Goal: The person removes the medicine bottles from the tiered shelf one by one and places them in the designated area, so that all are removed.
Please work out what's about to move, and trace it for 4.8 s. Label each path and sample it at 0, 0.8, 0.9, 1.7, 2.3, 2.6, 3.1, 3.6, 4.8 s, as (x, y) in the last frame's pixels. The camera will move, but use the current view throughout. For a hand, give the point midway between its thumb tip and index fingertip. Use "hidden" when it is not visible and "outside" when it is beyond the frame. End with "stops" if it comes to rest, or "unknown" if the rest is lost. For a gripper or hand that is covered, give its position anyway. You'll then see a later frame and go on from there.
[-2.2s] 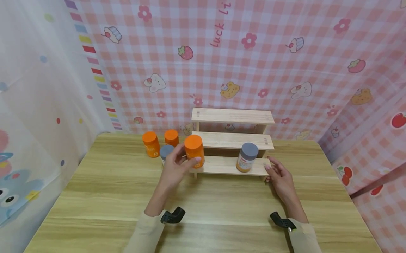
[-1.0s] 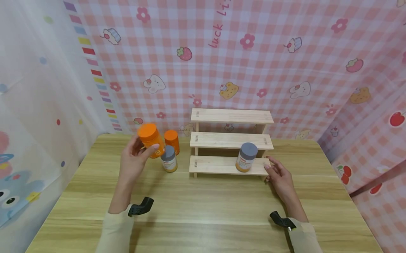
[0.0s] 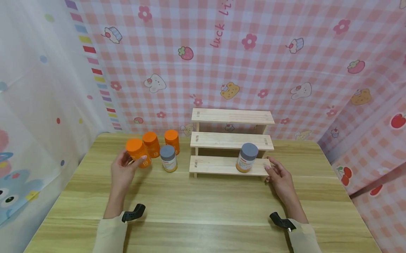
orange medicine bottle: (138, 153) (147, 159) stops
left hand: (143, 150) (150, 157) (151, 157) (150, 157) (144, 148) (144, 145) (158, 146) (179, 148) (226, 158)

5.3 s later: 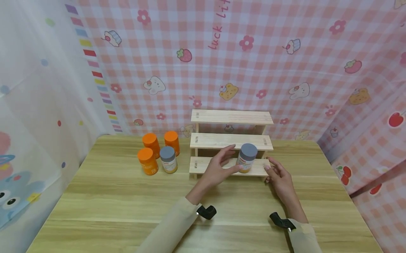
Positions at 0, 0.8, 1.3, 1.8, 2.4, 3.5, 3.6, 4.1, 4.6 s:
gray-capped medicine bottle with white label: (246, 158) (246, 158) (244, 160) (235, 160) (214, 163) (179, 171) (177, 172) (170, 178) (169, 179)
left hand: (236, 154) (248, 154) (247, 155) (239, 157) (218, 160) (184, 166) (182, 167) (174, 172) (173, 175)

